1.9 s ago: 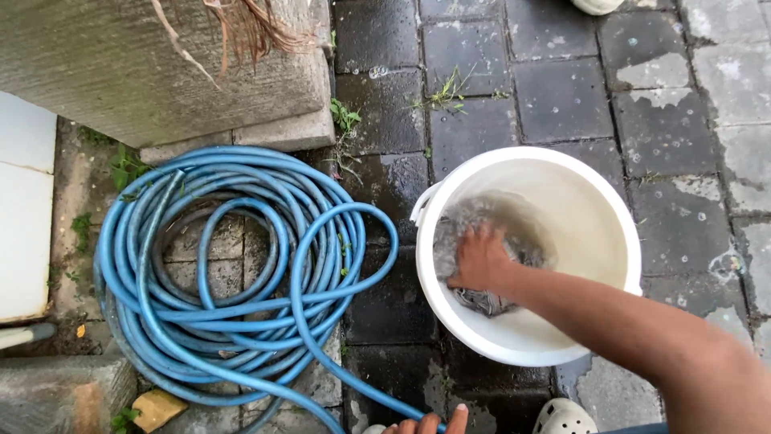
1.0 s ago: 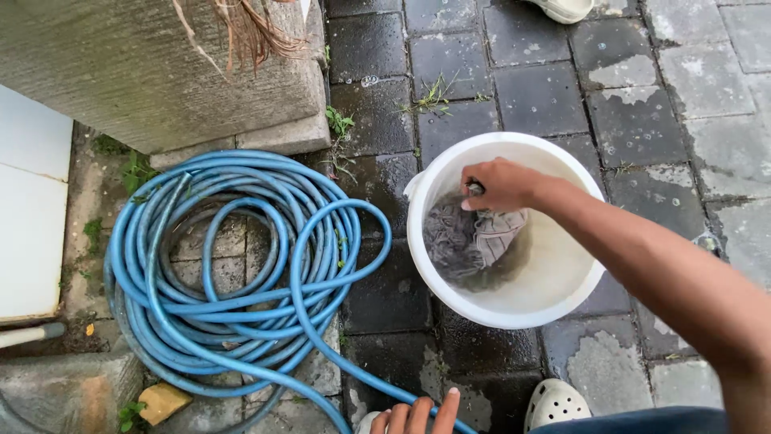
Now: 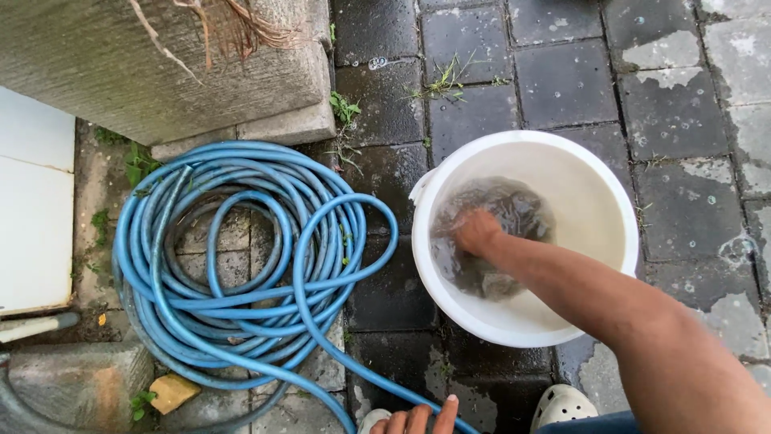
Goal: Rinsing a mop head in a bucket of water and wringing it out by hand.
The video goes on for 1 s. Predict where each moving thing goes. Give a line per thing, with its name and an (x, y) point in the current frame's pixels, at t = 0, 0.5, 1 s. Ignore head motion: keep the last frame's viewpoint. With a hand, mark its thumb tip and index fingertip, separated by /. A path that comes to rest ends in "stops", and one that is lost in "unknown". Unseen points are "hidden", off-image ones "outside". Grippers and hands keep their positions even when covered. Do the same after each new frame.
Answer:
left hand: (446, 414)/(446, 396) (444, 420)/(443, 403) (418, 416)/(426, 398)
right hand: (471, 243)/(467, 232) (459, 227)/(464, 192) (533, 262)/(507, 253)

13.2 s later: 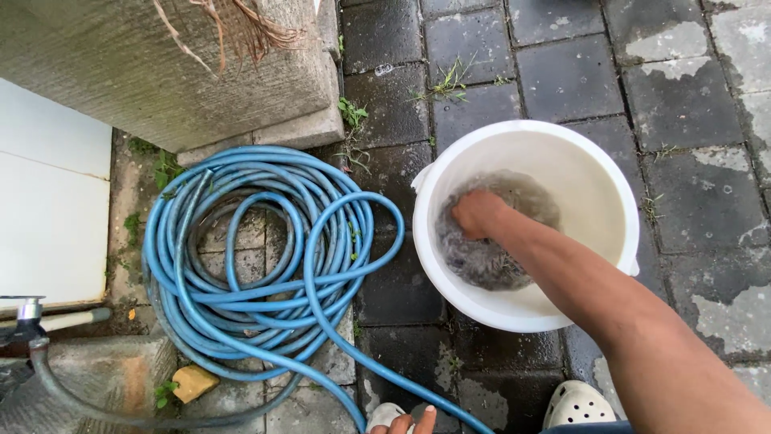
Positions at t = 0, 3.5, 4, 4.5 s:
grey string mop head: (488, 241) (489, 224) (512, 179) (551, 171)
right hand: (469, 236)/(465, 218) (481, 196)/(478, 189) (513, 163)/(515, 128) (562, 160)/(563, 135)

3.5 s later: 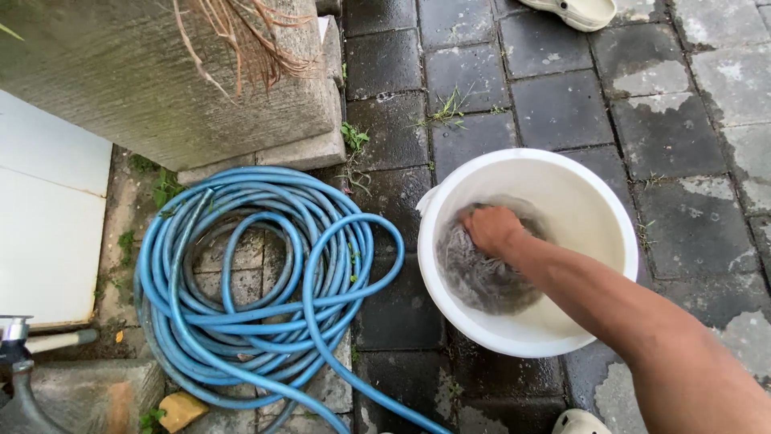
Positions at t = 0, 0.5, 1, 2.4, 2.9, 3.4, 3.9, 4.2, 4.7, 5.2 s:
grey string mop head: (484, 259) (508, 219) (546, 216) (466, 240) (467, 241) (477, 217) (642, 152) (521, 49) (527, 133) (596, 161)
right hand: (476, 232)/(473, 224) (508, 204)/(509, 171) (555, 205)/(555, 182) (543, 222)/(490, 221) (513, 236)/(485, 242) (513, 223)/(523, 203) outside/(748, 39) outside (643, 145)/(601, 172) (517, 213)/(525, 190)

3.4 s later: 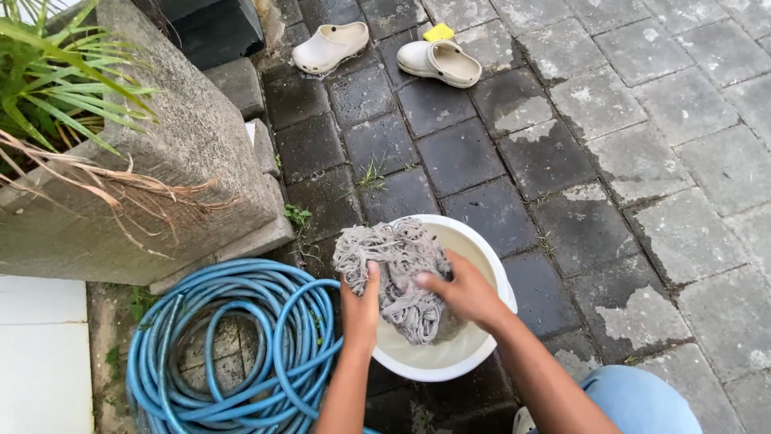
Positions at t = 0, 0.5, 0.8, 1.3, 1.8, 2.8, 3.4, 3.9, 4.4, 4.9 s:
grey string mop head: (395, 272) (478, 217) (364, 178) (412, 204) (459, 221) (445, 259) (440, 316) (439, 271) (441, 283) (433, 290)
left hand: (377, 267)/(360, 252) (394, 300)/(378, 262) (430, 285)/(402, 216) (388, 188)/(361, 159) (441, 261)/(418, 171) (418, 252)/(431, 233) (404, 296)/(482, 265) (440, 297)/(433, 259) (420, 248)/(424, 242) (424, 243)/(426, 236)
right hand: (420, 274)/(430, 251) (552, 155)/(508, 143) (420, 105)/(373, 102) (493, 199)/(476, 219) (427, 261)/(430, 240) (503, 261)/(489, 222) (451, 204)/(432, 195) (497, 248)/(481, 220) (464, 308)/(449, 287) (452, 312)/(434, 304)

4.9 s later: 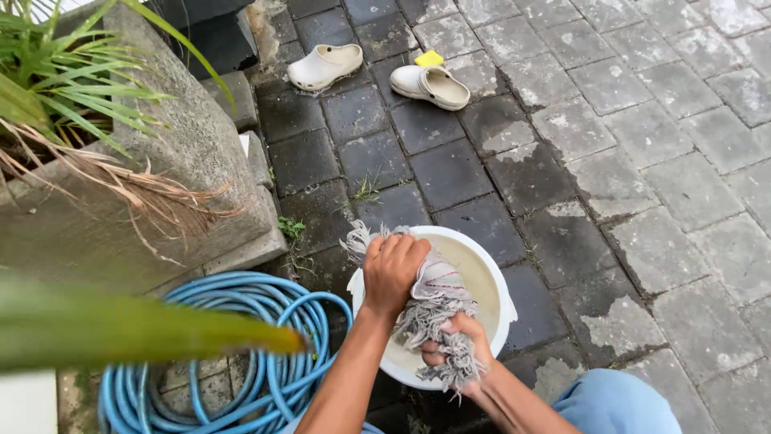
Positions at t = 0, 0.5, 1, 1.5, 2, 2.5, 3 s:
grey string mop head: (430, 299) (424, 293) (428, 257) (391, 260) (409, 255) (420, 256) (417, 262)
left hand: (422, 252)/(424, 244) (420, 247)/(422, 238) (401, 265)/(393, 240) (410, 270)/(410, 256) (422, 284)/(426, 260) (427, 289)/(436, 272) (423, 294)/(432, 264)
right hand: (448, 321)/(429, 313) (441, 315)/(421, 307) (471, 291)/(478, 243) (414, 306)/(432, 259) (415, 317)/(407, 294) (418, 338)/(411, 326) (412, 357)/(403, 326)

